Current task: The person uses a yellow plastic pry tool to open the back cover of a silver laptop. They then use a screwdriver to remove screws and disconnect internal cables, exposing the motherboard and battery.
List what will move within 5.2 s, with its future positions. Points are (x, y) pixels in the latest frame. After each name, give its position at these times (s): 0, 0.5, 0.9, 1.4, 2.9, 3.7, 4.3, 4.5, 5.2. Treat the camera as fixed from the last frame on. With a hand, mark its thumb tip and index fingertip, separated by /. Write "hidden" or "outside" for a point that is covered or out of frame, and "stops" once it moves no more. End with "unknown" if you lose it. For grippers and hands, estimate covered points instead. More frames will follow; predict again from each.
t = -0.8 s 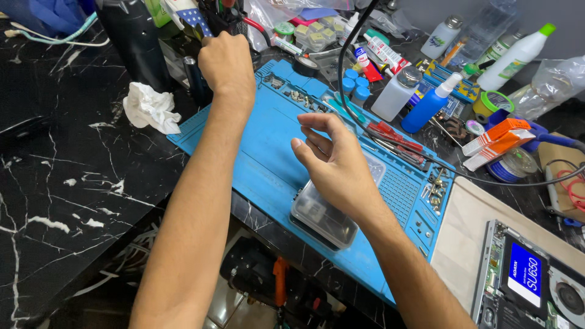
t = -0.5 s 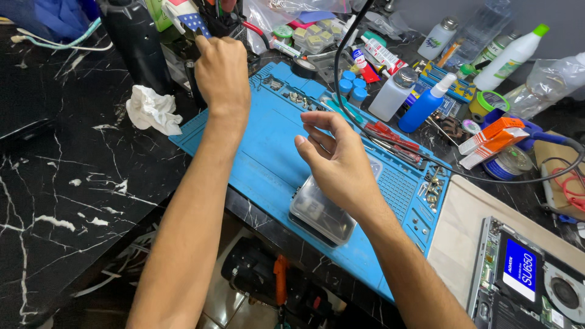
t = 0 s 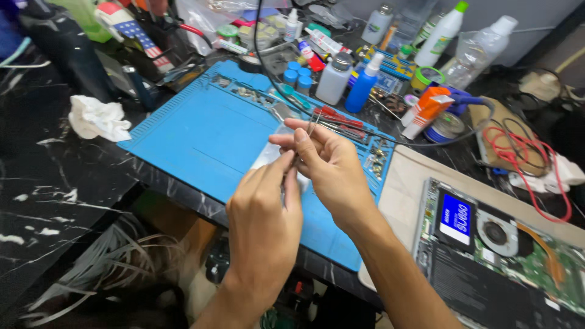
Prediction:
metal tweezers: (307, 135) (526, 278) outside outside outside outside outside outside outside
left hand: (291, 170)/(292, 151) (510, 261)/(518, 251) (581, 309)/(574, 310) (551, 313)/(553, 294) outside/(558, 294) outside/(555, 294) outside/(553, 294) outside/(553, 296) outside/(565, 288)
right hand: (299, 129)/(283, 125) (485, 265)/(499, 256) outside outside outside outside outside outside outside

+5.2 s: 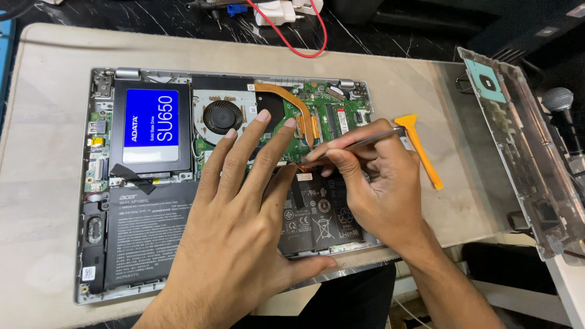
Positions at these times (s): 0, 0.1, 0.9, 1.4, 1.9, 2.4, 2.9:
left hand: (340, 268)/(300, 153) (339, 269)/(295, 159) (335, 270)/(300, 158) (347, 261)/(299, 173) (349, 264)/(297, 178) stops
right hand: (330, 145)/(337, 148) (332, 146)/(338, 148) (329, 152)/(334, 153) (327, 155)/(330, 152) (329, 151)/(326, 152) (327, 153)/(326, 154) (339, 149)/(341, 152)

